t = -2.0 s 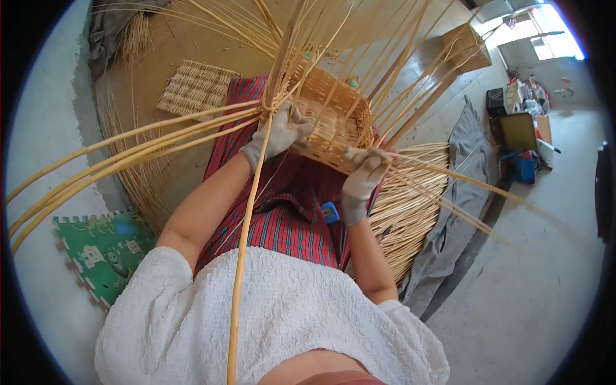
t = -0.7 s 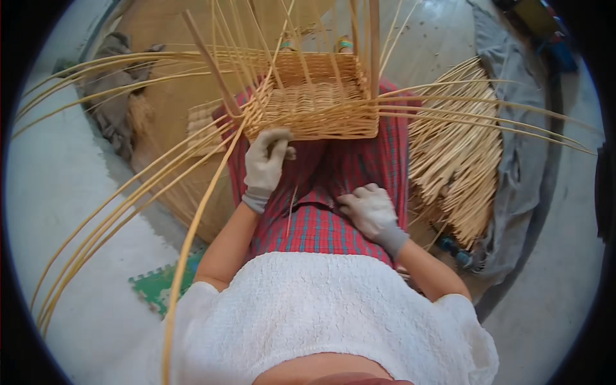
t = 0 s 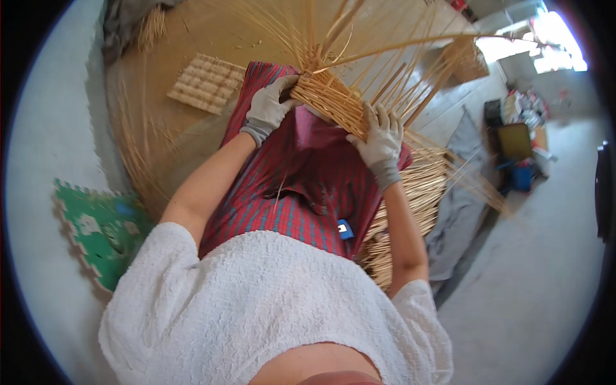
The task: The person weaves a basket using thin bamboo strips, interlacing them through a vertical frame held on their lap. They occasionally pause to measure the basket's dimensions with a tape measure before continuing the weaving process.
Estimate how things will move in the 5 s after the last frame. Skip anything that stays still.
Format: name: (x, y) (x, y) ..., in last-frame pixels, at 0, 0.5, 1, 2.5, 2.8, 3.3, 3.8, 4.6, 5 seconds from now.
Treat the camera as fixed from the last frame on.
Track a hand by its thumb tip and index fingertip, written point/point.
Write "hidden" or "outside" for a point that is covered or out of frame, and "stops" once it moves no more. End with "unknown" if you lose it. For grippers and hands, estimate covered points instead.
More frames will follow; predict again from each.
partly woven rectangular basket with upright stakes: (329, 102) (320, 96) (346, 93) (322, 86) (331, 76) (341, 95) (328, 99) (339, 101) (337, 98)
left hand: (297, 102)/(295, 77) (296, 79)/(303, 72) (303, 53)/(315, 69) (303, 63)/(314, 68) (298, 67)/(311, 67) (313, 43)/(338, 73) (324, 50)/(336, 52) (322, 83)/(314, 69) (321, 82)/(312, 70)
right hand: (354, 135)/(369, 101) (312, 71)/(327, 61) (308, 85)/(329, 65) (319, 38)/(316, 62) (321, 66)/(319, 85) (308, 112)/(321, 130) (385, 97)/(379, 102) (364, 58)/(373, 47) (386, 51)/(385, 46)

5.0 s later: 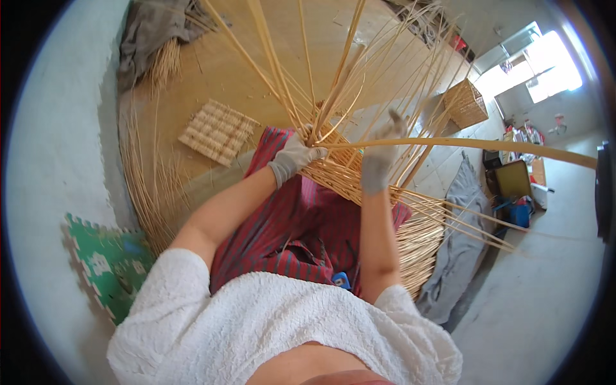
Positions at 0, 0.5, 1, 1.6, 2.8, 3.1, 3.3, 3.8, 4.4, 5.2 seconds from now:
partly woven rectangular basket with upright stakes: (345, 168) (347, 168) (345, 167) (347, 173) (377, 156) (379, 184) (376, 184) (377, 148) (339, 178) (341, 172)
left hand: (330, 152)/(322, 138) (322, 144)/(311, 136) (351, 159)/(341, 166) (366, 141)/(354, 124) (351, 84)/(360, 101) (379, 124)/(379, 140) (372, 127)/(376, 140) (341, 73)/(358, 93) (305, 123)/(307, 156) (303, 206)/(303, 212)
right hand: (394, 126)/(393, 119) (401, 172)/(395, 171) (383, 129)/(394, 113) (408, 181)/(412, 179) (418, 169)/(428, 165) (406, 195)/(413, 189) (404, 198)/(413, 194) (417, 177)/(433, 171) (359, 216)/(383, 201) (335, 271)/(344, 261)

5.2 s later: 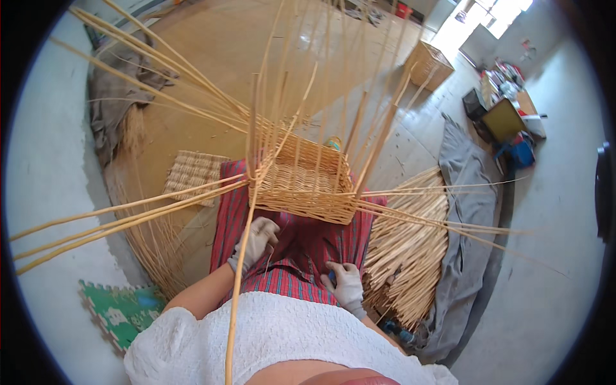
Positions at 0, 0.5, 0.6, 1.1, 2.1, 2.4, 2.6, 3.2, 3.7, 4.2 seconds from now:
small blue and white tape measure: (332, 277) (315, 245) (313, 238) (327, 236) (405, 118) (402, 115) (406, 121) (338, 280) stops
left hand: (272, 223)/(276, 228) (301, 247)/(300, 240) (304, 251)/(301, 240) (255, 232)/(254, 238) (256, 78)/(263, 73) (254, 75)/(260, 70) (253, 75)/(256, 68) (340, 218)/(354, 193) (342, 219)/(353, 187) (302, 187)/(307, 189)
right hand: (325, 275)/(332, 263) (316, 231)/(312, 228) (316, 223)/(308, 223) (314, 239)/(324, 235) (407, 117)/(412, 111) (404, 115)/(401, 102) (403, 123)/(402, 116) (404, 191)/(402, 182) (403, 208)/(408, 203) (343, 179)/(354, 164)

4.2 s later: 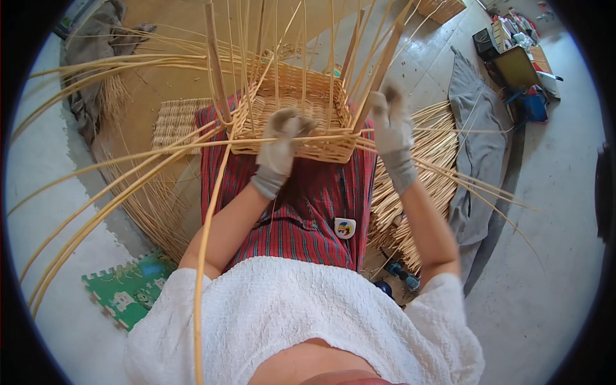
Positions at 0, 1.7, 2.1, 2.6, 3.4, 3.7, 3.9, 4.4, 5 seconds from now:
partly woven rectangular basket with upright stakes: (292, 114) (304, 116) (295, 114) (296, 111) (298, 113) (291, 117) (301, 116) (295, 117) (292, 115)
left hand: (293, 123)/(300, 124) (243, 155)/(236, 129) (239, 159)/(234, 130) (276, 135)/(267, 105) (271, 109)/(265, 112) (318, 121)/(312, 118) (327, 120)/(323, 126) (231, 144)/(224, 136) (224, 140)/(211, 113)
right hand: (343, 112)/(355, 92) (228, 61)/(234, 76) (315, 119)/(302, 113) (341, 128)/(346, 123) (333, 132)/(334, 124) (372, 118)/(381, 109) (356, 64)/(359, 35) (336, 144)/(349, 124) (207, 267)/(214, 244)

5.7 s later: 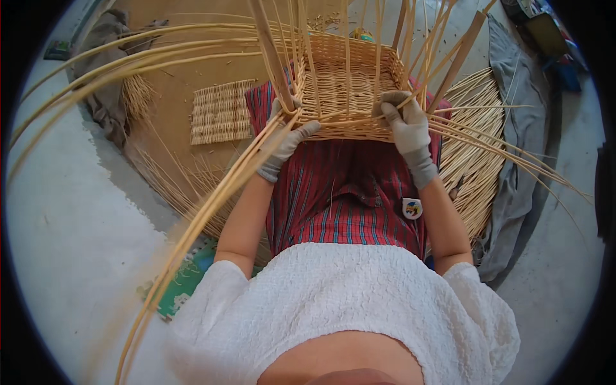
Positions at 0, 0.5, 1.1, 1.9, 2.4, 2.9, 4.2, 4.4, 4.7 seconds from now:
partly woven rectangular basket with upright stakes: (348, 91) (347, 90) (343, 93) (352, 95) (355, 104) (346, 100) (353, 94) (349, 99) (356, 100)
left hand: (314, 129)/(296, 107) (323, 122)/(300, 102) (327, 108)/(294, 96) (358, 106)/(355, 115) (356, 84)/(337, 71) (407, 104)/(400, 96) (338, 100)/(334, 103) (333, 101)/(332, 106) (346, 99)/(332, 99)
right hand: (385, 111)/(384, 103) (353, 108)/(342, 100) (349, 11)/outside (366, 38)/outside (451, 109)/(452, 103) (453, 61)/(465, 34) (367, 46)/(378, 16) (371, 55)/(371, 30) (427, 110)/(414, 103)

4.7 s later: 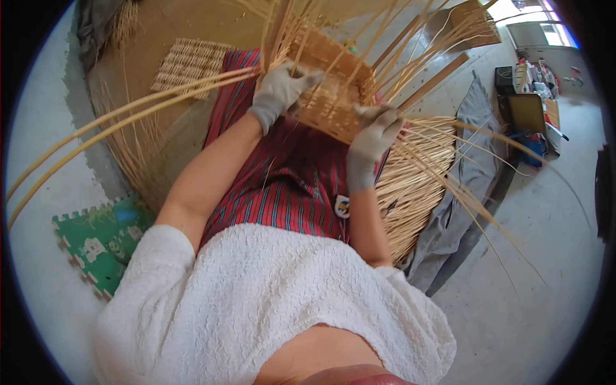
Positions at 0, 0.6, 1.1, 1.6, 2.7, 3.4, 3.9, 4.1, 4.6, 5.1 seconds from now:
partly woven rectangular basket with upright stakes: (325, 89) (330, 85) (323, 87) (320, 82) (319, 80) (318, 82) (318, 73) (314, 80) (319, 84) (313, 82)
left hand: (317, 83)/(303, 80) (359, 95)/(346, 97) (333, 112)/(354, 83) (290, 89)/(284, 72) (284, 91)/(278, 69) (290, 86)/(280, 72) (280, 106)/(277, 88) (325, 89)/(319, 84) (336, 83)/(326, 83) (367, 92)/(362, 86)
right hand: (389, 115)/(378, 107) (408, 53)/(430, 32) (349, 130)/(362, 99) (334, 124)/(354, 93) (354, 100)/(359, 93) (318, 18)/outside (382, 51)/(381, 38) (385, 72)/(386, 59) (408, 121)/(416, 110) (433, 131)/(440, 130)

